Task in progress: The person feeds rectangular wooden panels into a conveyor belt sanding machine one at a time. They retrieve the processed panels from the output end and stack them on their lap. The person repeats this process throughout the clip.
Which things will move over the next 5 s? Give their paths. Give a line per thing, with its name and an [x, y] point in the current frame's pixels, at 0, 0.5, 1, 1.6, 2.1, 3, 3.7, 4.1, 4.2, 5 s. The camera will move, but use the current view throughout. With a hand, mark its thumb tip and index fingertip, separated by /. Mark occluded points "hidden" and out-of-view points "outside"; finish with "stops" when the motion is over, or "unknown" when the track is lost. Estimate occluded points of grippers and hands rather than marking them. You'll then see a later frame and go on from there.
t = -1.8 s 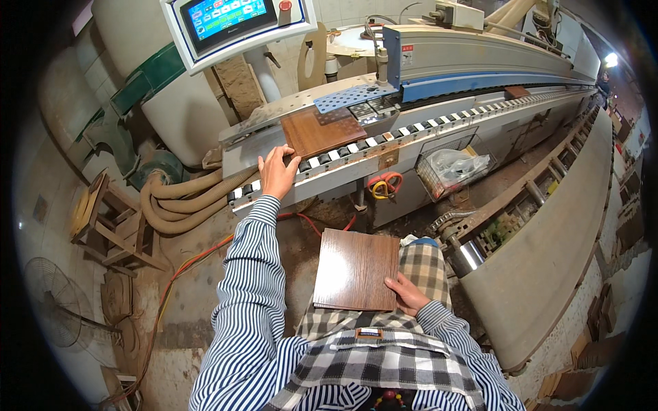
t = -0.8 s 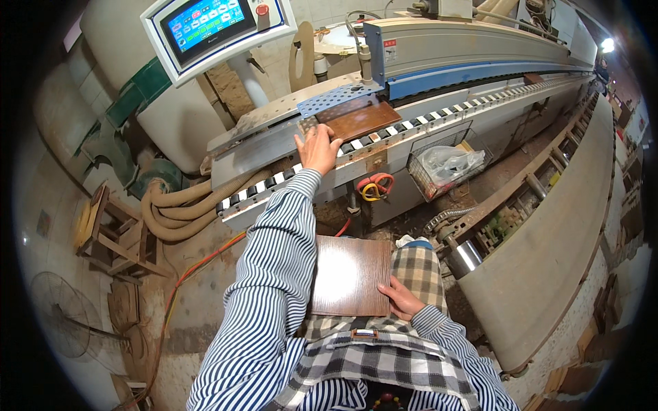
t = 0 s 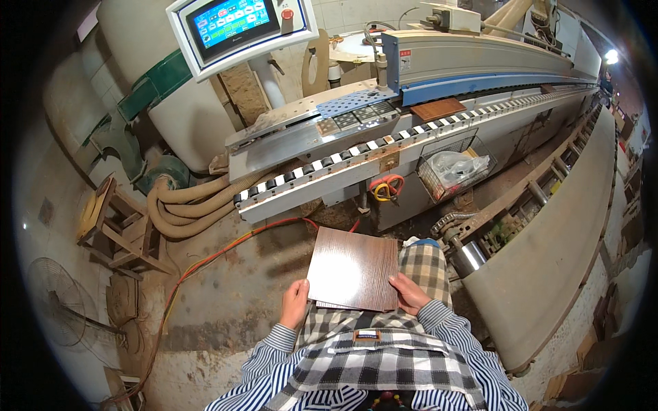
brown wood-grain panel: [354, 269] [330, 262] [276, 163] [286, 145] [296, 142] [381, 118] [441, 112] stops
brown wood-grain panel: hidden [371, 289] [358, 271] [359, 273] [358, 272] [361, 274] [353, 273] [352, 269] [352, 266] [329, 149]
left hand: [306, 281]/[308, 280] [294, 263]/[302, 265] [286, 184]/[272, 167] [279, 172]/[270, 162] [277, 172]/[272, 163] [355, 142]/[344, 130] [309, 280]/[309, 278] [309, 279]/[314, 284] [306, 274]/[313, 275] [302, 176]/[288, 165]

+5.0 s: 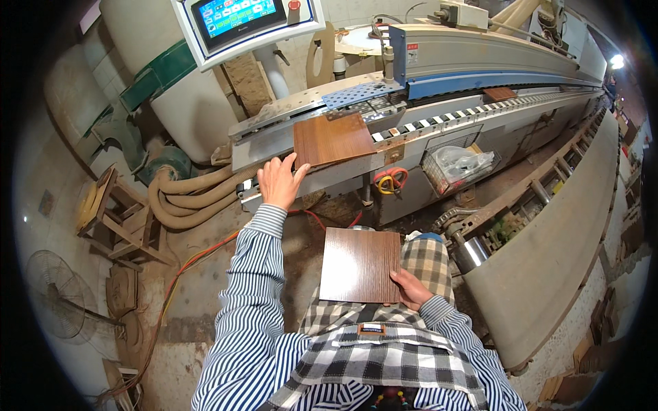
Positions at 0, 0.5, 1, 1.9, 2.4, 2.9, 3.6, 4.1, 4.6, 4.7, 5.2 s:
brown wood-grain panel: [333, 140] [334, 121] [336, 121] [359, 115] [399, 109] [512, 89] stops
brown wood-grain panel: [360, 265] [360, 266] [360, 266] [359, 267] [365, 267] [358, 266] [341, 218] [307, 145] [313, 130] stops
left hand: [306, 167]/[291, 156] [315, 148]/[299, 141] [311, 151]/[301, 142] [322, 146]/[315, 139] [369, 129]/[362, 119] [316, 251]/[315, 243] [295, 241]/[302, 244] [293, 175]/[281, 159] [294, 158]/[284, 149] [294, 158]/[283, 149] [288, 159]/[282, 153]

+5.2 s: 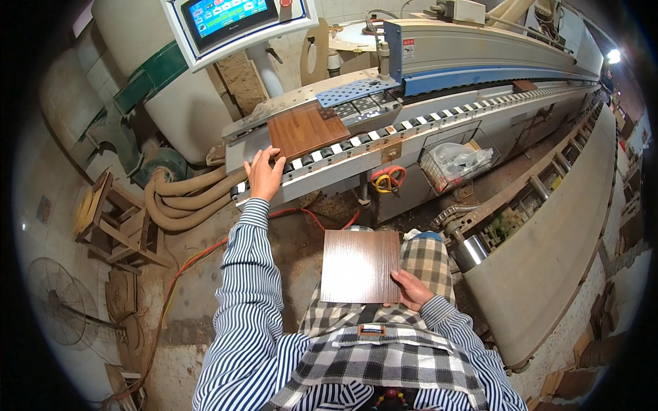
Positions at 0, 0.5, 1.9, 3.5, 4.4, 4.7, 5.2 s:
brown wood-grain panel: [307, 129] [318, 127] [537, 83] [537, 83] [537, 83] [537, 83] hidden
brown wood-grain panel: [360, 266] [360, 267] [357, 265] [310, 130] [312, 128] [313, 128] [347, 118]
left hand: [283, 160]/[277, 153] [291, 156]/[283, 149] [316, 283]/[316, 282] [284, 155]/[274, 145] [288, 160]/[280, 149] [290, 159]/[283, 149] [327, 144]/[317, 136]

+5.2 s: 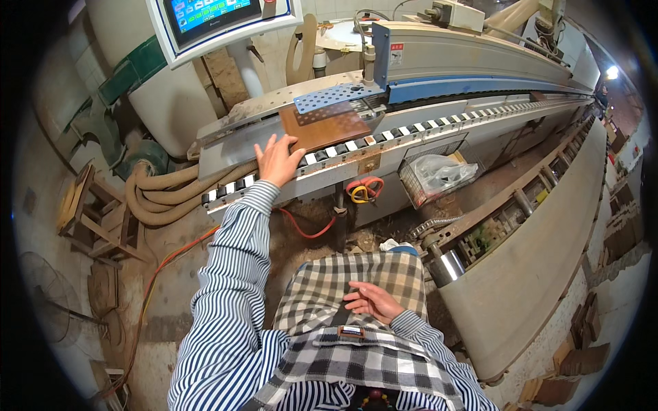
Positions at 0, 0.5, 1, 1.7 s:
brown wood-grain panel: [324, 125] [380, 114] stops
left hand: [302, 151]/[293, 141] [343, 148]/[341, 131] [258, 205]/[268, 182] [260, 200]/[265, 176]
right hand: [362, 287]/[350, 283] [369, 285]/[358, 281] [424, 272]/[423, 271] [400, 401]/[406, 398]

